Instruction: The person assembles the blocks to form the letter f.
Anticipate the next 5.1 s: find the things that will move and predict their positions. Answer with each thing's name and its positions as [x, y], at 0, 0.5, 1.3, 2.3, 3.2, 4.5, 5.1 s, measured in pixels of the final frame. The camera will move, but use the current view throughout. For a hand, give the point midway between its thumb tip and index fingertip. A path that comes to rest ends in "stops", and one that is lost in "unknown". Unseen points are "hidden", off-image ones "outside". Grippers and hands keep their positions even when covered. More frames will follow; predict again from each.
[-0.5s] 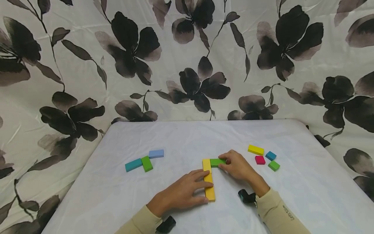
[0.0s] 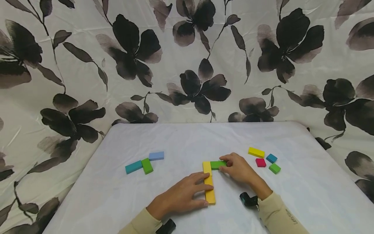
light blue rectangular block: [157, 156] [157, 156] [157, 156] [157, 156] [163, 155] [182, 161] [189, 165]
left hand: [206, 195] [199, 187] [165, 162] [155, 155] [161, 153] [180, 159] [187, 163]
right hand: [214, 163] [217, 161] [203, 179] [202, 183] stops

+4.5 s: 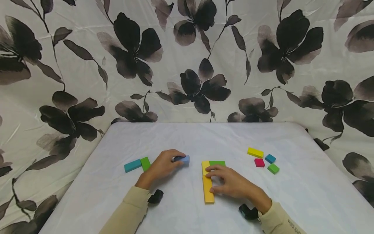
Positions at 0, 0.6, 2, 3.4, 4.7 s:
light blue rectangular block: [182, 160] [188, 164] [195, 164] stops
left hand: [179, 159] [186, 163] [192, 164] [149, 154] [130, 163]

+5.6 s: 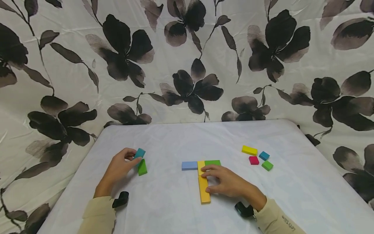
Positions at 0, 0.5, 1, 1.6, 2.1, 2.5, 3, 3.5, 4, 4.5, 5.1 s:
long teal block: [138, 155] [154, 151] [168, 147] [182, 146] [196, 148] [200, 152] stops
left hand: [134, 154] [152, 147] [165, 143] [179, 140] [190, 144] [194, 147] [194, 149] [193, 152] [178, 150] [153, 152] [139, 162]

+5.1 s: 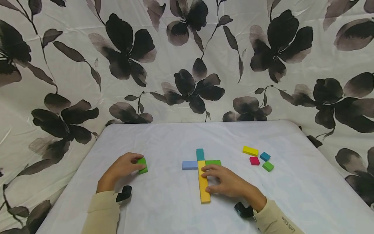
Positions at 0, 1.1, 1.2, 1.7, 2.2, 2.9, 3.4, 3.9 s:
green rectangular block: [143, 166] [149, 160] [154, 157] [178, 144] [187, 142] [195, 140] [199, 141] [200, 142]
left hand: [140, 161] [147, 156] [151, 153] [173, 140] [181, 139] [189, 136] [192, 136] [193, 139]

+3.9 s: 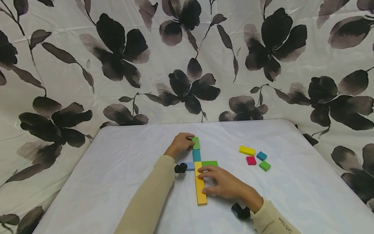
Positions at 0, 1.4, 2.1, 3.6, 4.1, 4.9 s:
bright yellow rectangular block: [247, 151] [247, 151] [247, 151] [244, 151] [243, 150] [227, 142]
left hand: [189, 139] [185, 141] [184, 148] [192, 175] [195, 180] [196, 182]
right hand: [194, 184] [197, 174] [217, 155] [237, 147] [235, 150] [219, 137]

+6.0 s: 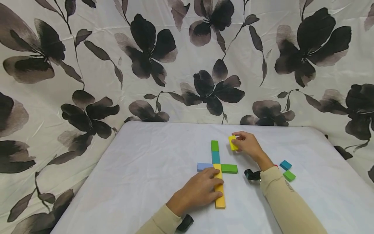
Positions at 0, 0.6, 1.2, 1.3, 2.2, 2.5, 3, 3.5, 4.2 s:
bright yellow rectangular block: [234, 143] [229, 141] [224, 134] [223, 133] [219, 134] stops
right hand: [226, 137] [223, 135] [220, 129] [220, 129] [216, 131] [216, 132] [217, 134] [225, 134] [245, 141]

